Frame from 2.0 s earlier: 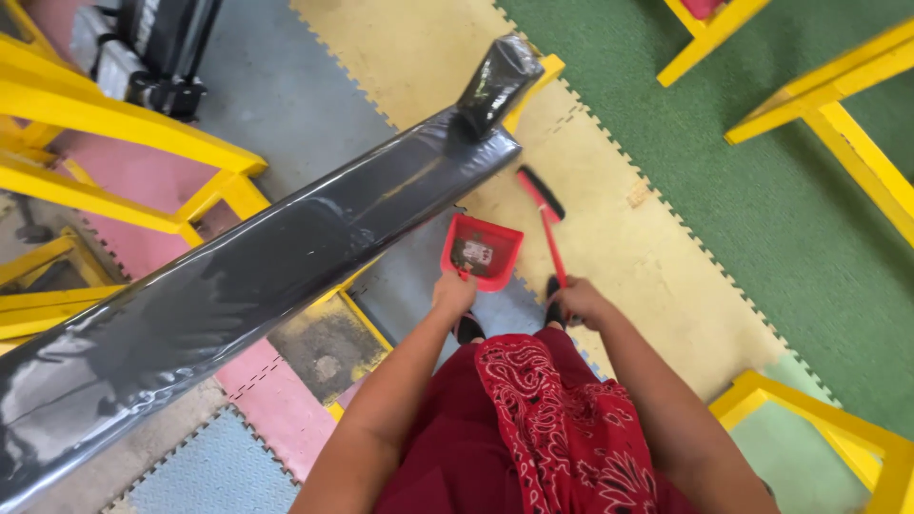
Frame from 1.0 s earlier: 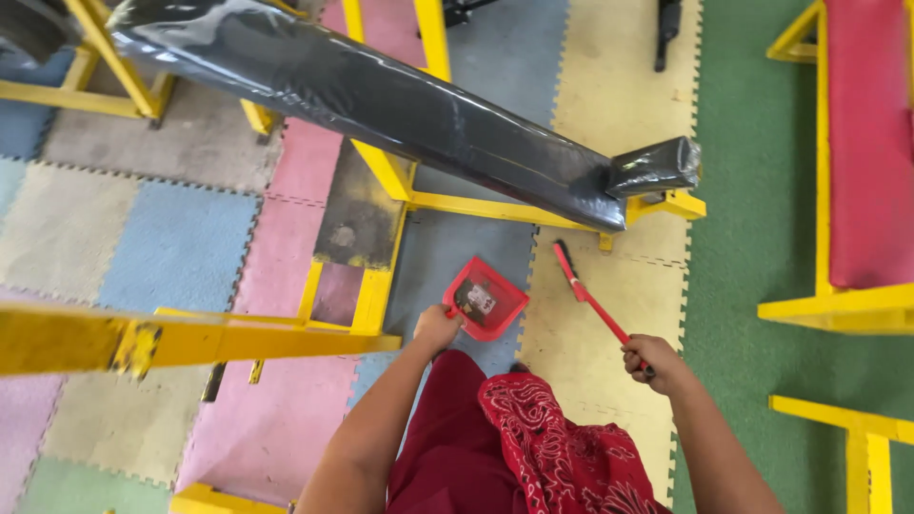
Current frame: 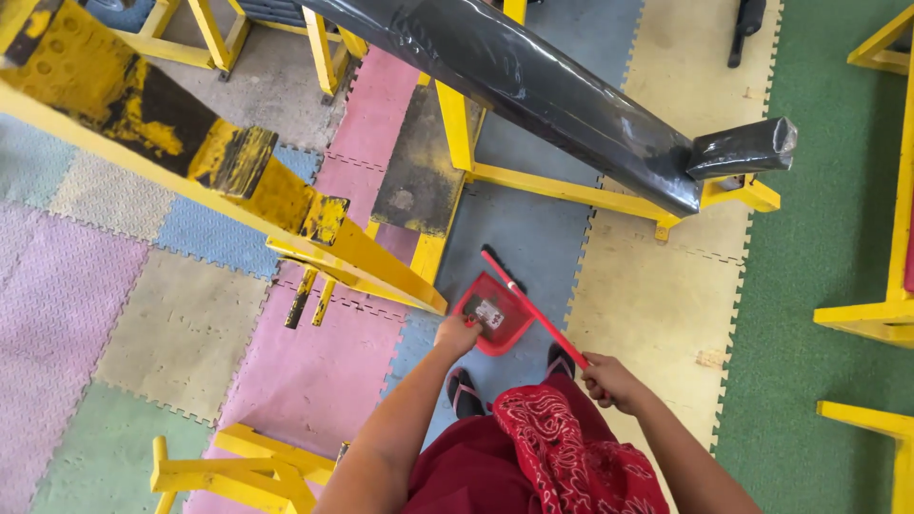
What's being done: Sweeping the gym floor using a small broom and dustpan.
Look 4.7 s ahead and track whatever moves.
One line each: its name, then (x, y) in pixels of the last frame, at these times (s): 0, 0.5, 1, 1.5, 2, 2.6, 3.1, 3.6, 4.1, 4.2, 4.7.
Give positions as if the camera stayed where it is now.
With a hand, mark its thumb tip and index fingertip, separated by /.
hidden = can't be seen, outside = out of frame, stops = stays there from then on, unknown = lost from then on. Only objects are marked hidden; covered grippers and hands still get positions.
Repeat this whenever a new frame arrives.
red long-handled dustpan: (493, 314) (504, 311) (511, 309) (514, 313) (511, 316) (509, 320) (511, 321) (498, 323) (490, 329) (491, 330) (494, 337)
small red broom with black bristles: (526, 303) (573, 239) (555, 283) (575, 228) (546, 280) (587, 231) (546, 308) (548, 226) (507, 304) (514, 307) (560, 239)
left hand: (481, 326)/(472, 323) (488, 337)/(475, 346) (502, 334)/(490, 342) (489, 339)/(478, 349) (494, 334)/(489, 347) (496, 333)/(485, 345) (499, 334)/(487, 348) (477, 363)/(467, 369) (478, 353)/(475, 365) stops
right hand: (587, 376)/(578, 354) (613, 285)/(613, 284) (603, 334)/(596, 334) (637, 253)/(638, 252) (593, 334)/(584, 323) (643, 265)/(645, 264) (598, 349)/(594, 348) (597, 244)/(591, 244) (573, 333)/(561, 333) (582, 340)/(569, 338) (621, 275)/(614, 273)

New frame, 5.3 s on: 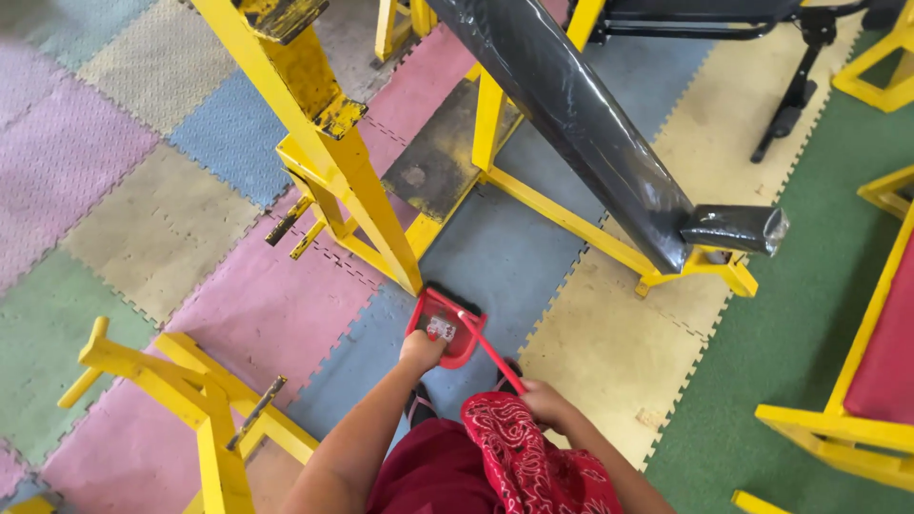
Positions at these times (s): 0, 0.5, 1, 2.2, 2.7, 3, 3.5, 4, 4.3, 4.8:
red long-handled dustpan: (446, 328) (474, 325) (534, 337) (539, 340) (538, 339) (539, 341) (569, 328) (619, 342) (630, 354) (629, 356)
small red broom with black bristles: (477, 336) (570, 342) (714, 379) (725, 376) (591, 359) (624, 361) (694, 387) (809, 395) (833, 421) (763, 408)
left hand: (444, 340)/(433, 348) (462, 348)/(457, 359) (551, 360)/(544, 364) (567, 359)/(560, 371) (564, 355)/(555, 364) (558, 350)/(552, 360) (595, 348)/(588, 351) (687, 368)/(677, 369) (709, 377)/(700, 381) (725, 378)/(709, 385)
right hand: (514, 397)/(507, 389) (595, 397)/(597, 404) (728, 415)/(733, 425) (717, 422)/(718, 423) (598, 429)/(597, 422) (639, 440)/(637, 429) (689, 442)/(696, 451) (811, 461)/(817, 467) (806, 456)/(810, 460) (753, 472)/(742, 466)

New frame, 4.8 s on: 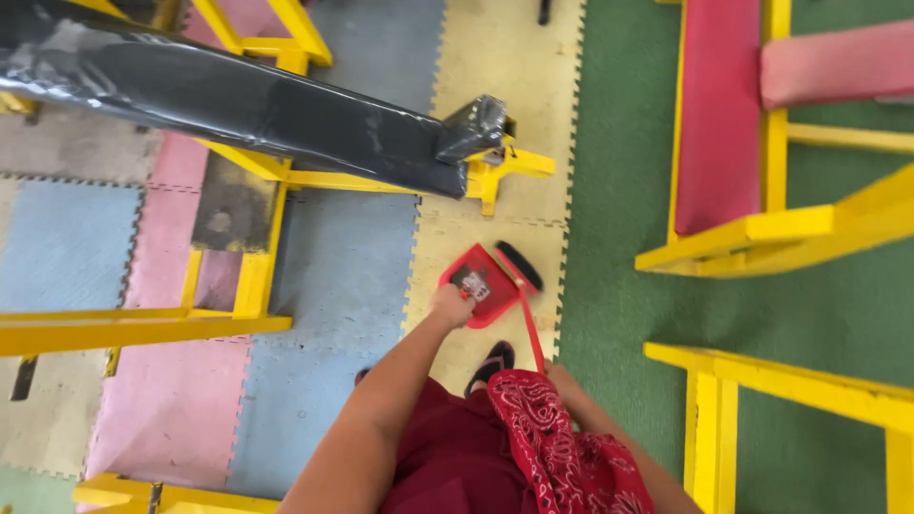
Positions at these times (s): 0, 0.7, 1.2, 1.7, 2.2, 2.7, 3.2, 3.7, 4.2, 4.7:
red long-handled dustpan: (480, 284) (478, 283) (471, 290) (471, 290) (471, 290) (484, 286) (491, 282) (545, 285) (555, 289) (583, 336)
small red broom with black bristles: (526, 303) (538, 273) (492, 291) (544, 306) (536, 318) (609, 238) (558, 305) (688, 332) (609, 338) (636, 422)
left hand: (473, 296)/(464, 310) (453, 287)/(441, 271) unknown
right hand: (527, 370)/(525, 367) (535, 341)/(533, 338) (513, 361)/(513, 355) (540, 367)/(541, 370) (523, 384)/(520, 384) (609, 306)/(604, 302) (603, 387)/(596, 362) (661, 393)/(656, 388) (588, 405)/(590, 392) (565, 462)/(558, 464)

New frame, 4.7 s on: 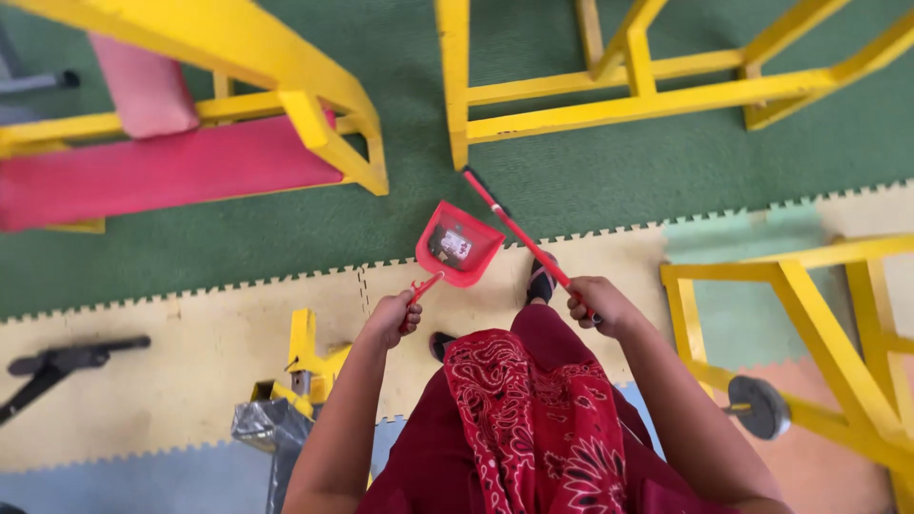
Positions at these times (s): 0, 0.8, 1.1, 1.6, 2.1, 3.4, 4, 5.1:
red long-handled dustpan: (458, 244) (537, 194) (551, 171) (548, 172) (538, 175) (561, 168) (655, 166) (654, 156)
small red broom with black bristles: (516, 228) (768, 146) (698, 152) (666, 159) (634, 154) (702, 159) (899, 163) (845, 123)
left hand: (411, 289)/(413, 301) (541, 193)/(538, 204) (564, 174)/(559, 184) (552, 149)/(546, 160) (542, 147)/(535, 157) (583, 132)/(572, 136) (692, 129)/(680, 138) (706, 113)/(690, 121)
right hand: (570, 287)/(573, 293) (756, 192)/(759, 197) (674, 220)/(676, 217) (706, 237)/(692, 229) (598, 219)/(599, 217) (723, 227)/(721, 222) (839, 198)/(835, 201) (790, 163)/(781, 169)

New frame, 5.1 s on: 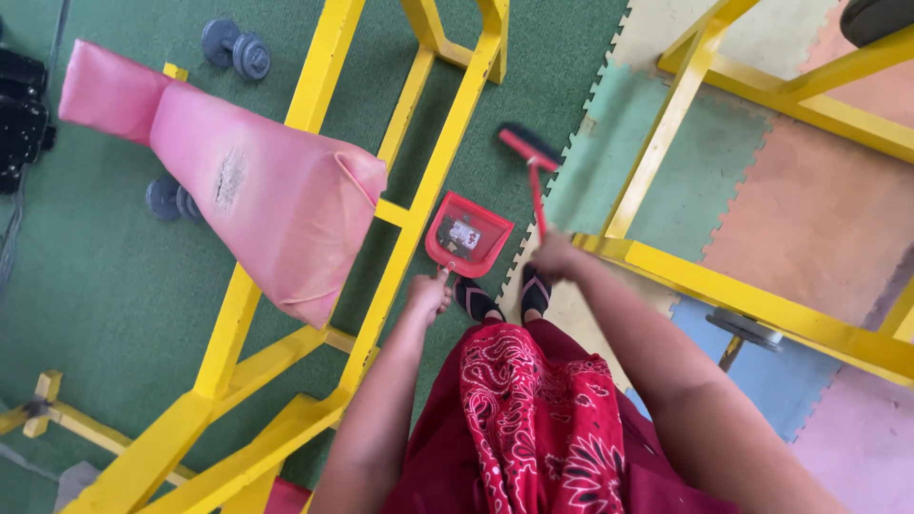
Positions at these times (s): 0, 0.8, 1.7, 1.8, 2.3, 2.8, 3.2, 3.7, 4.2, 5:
red long-handled dustpan: (467, 236) (489, 190) (544, 83) (544, 82) (531, 94) (517, 110) (540, 80) outside outside outside
small red broom with black bristles: (534, 176) (549, 157) (619, 5) (600, 44) (625, 20) (554, 114) (607, 48) outside outside outside
left hand: (447, 268)/(445, 286) (456, 227)/(455, 242) (515, 132)/(517, 148) (514, 128)/(516, 144) (512, 131)/(514, 150) (509, 134)/(510, 150) (520, 105)/(518, 127) (579, 8)/(579, 29) outside outside
right hand: (537, 255)/(538, 255) (581, 225)/(579, 227) (637, 101)/(636, 102) (626, 142)/(623, 132) (698, 79)/(683, 86) (595, 180)/(590, 182) (655, 94)/(664, 94) outside outside outside

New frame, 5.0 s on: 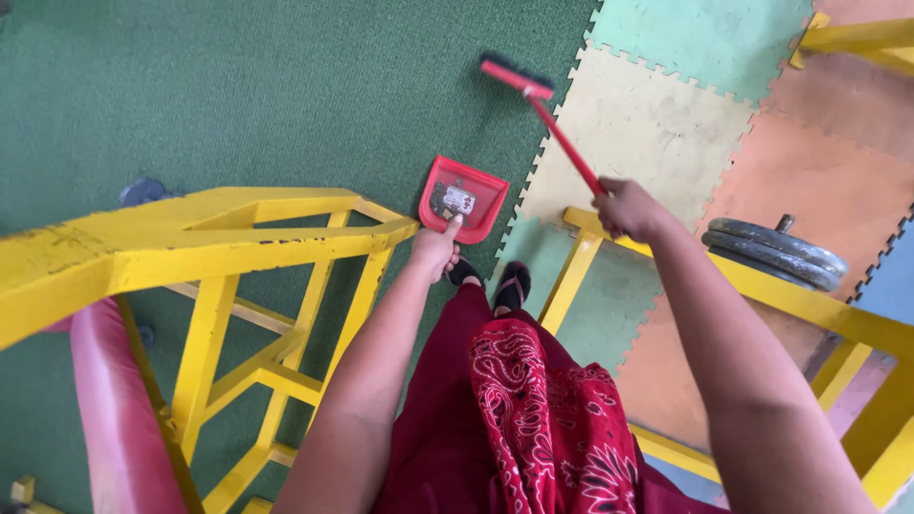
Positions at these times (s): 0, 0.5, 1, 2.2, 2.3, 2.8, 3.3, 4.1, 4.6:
red long-handled dustpan: (461, 200) (446, 193) (442, 180) (423, 30) (423, 31) (410, 42) (402, 42) (409, 44) (412, 39)
small red broom with black bristles: (547, 120) (486, 182) (491, 108) outside outside (474, 18) outside outside outside
left hand: (458, 219)/(453, 245) (444, 229)/(440, 239) (412, 201)/(410, 211) (420, 88)/(418, 99) (417, 90)/(415, 99) (411, 90)/(410, 102) (405, 91)/(405, 99) (413, 94)/(413, 105) (421, 87)/(423, 96)
right hand: (593, 202)/(588, 198) (521, 280)/(524, 259) (555, 182)/(548, 181) (607, 39)/(585, 42) (623, 29)/(605, 29) (542, 83)/(531, 85) (569, 52)/(564, 52) (582, 56)/(573, 54) (557, 74)/(552, 75)

